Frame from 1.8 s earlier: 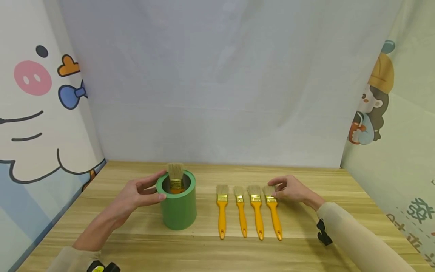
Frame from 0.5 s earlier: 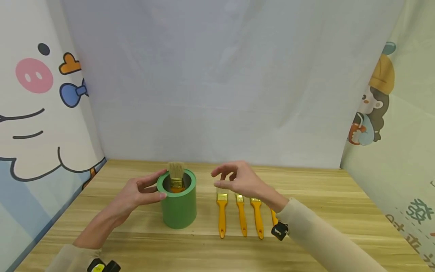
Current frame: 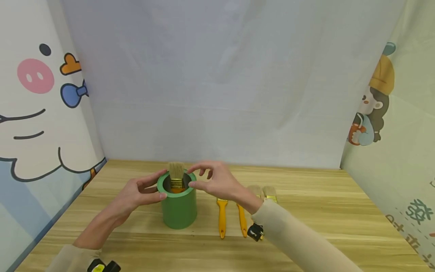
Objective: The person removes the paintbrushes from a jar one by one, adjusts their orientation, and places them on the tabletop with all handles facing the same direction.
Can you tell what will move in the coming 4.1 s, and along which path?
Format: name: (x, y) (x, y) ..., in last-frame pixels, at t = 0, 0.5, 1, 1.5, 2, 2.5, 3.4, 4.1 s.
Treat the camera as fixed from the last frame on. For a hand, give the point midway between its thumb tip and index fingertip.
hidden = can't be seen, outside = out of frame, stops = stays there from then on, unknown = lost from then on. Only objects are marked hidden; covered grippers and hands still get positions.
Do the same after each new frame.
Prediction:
wide paintbrush with yellow handle: (176, 185) (176, 185) (176, 186) (175, 186) (174, 187) (179, 182) (184, 160) (203, 150)
right hand: (188, 177) (179, 174) (171, 176) (168, 178) (170, 174) (175, 164) (184, 142) (204, 130)

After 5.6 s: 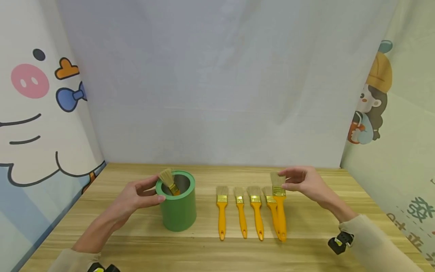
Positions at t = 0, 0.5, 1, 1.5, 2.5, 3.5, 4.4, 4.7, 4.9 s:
wide paintbrush with yellow handle: (280, 202) (294, 212) (294, 214) (293, 214) stops
right hand: (274, 178) (284, 185) (282, 188) (281, 190) (282, 188) (239, 194) (187, 178) (178, 177) (175, 177)

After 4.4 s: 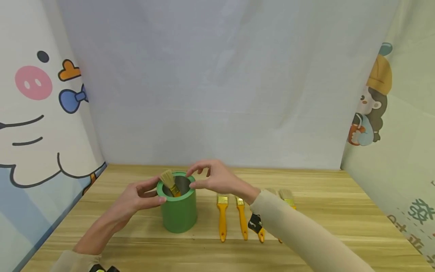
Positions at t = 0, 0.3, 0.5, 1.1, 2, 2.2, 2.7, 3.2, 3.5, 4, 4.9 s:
narrow paintbrush with yellow handle: (176, 193) (176, 193) (176, 193) (175, 193) (178, 193) (179, 193) (181, 192) (180, 189) (180, 185) (180, 164) (209, 164)
right hand: (188, 179) (179, 178) (176, 178) (169, 180) (171, 178) (171, 178) (174, 175) (175, 170) (176, 162) (177, 141) (206, 142)

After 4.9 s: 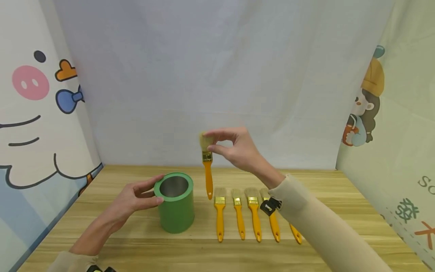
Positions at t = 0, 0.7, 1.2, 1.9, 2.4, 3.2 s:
narrow paintbrush with yellow handle: (207, 165) (243, 193) (272, 204) (307, 213) (307, 214) (304, 215)
right hand: (204, 143) (237, 167) (264, 178) (292, 186) (292, 189) (288, 193)

